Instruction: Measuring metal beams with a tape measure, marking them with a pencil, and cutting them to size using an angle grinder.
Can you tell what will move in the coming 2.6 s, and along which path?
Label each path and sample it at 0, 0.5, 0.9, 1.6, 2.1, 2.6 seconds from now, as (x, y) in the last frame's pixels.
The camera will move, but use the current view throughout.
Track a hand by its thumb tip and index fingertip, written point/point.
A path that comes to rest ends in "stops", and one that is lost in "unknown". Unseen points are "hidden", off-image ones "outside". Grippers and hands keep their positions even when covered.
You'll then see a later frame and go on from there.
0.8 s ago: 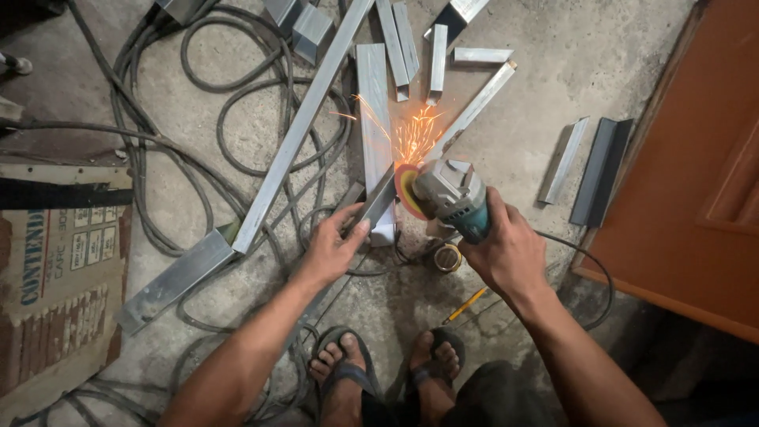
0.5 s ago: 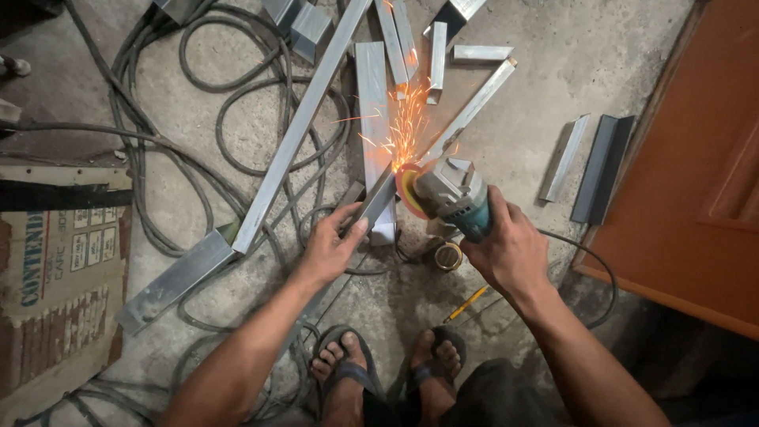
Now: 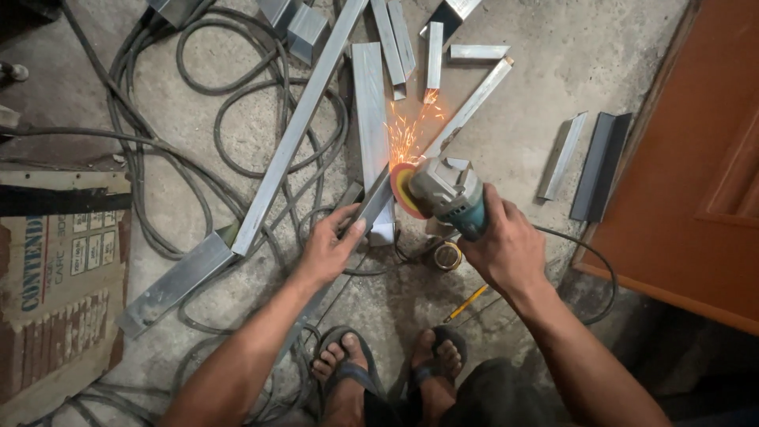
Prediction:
teal angle grinder with red disc: (454, 199) (490, 209) (494, 216) (542, 224) (564, 193) (540, 162)
long narrow square metal tube: (368, 209) (364, 209) (359, 207) (327, 274) (327, 274) (299, 327)
left hand: (360, 221)/(362, 209) (373, 229)/(360, 207) (369, 221)/(354, 194) (495, 296)/(488, 312) (551, 275)/(514, 237) (301, 354)/(275, 341)
right hand: (464, 241)/(484, 183) (472, 248)/(497, 201) (463, 240)/(483, 218) (525, 232)/(533, 227) (525, 200)/(537, 201) (521, 169)/(531, 163)

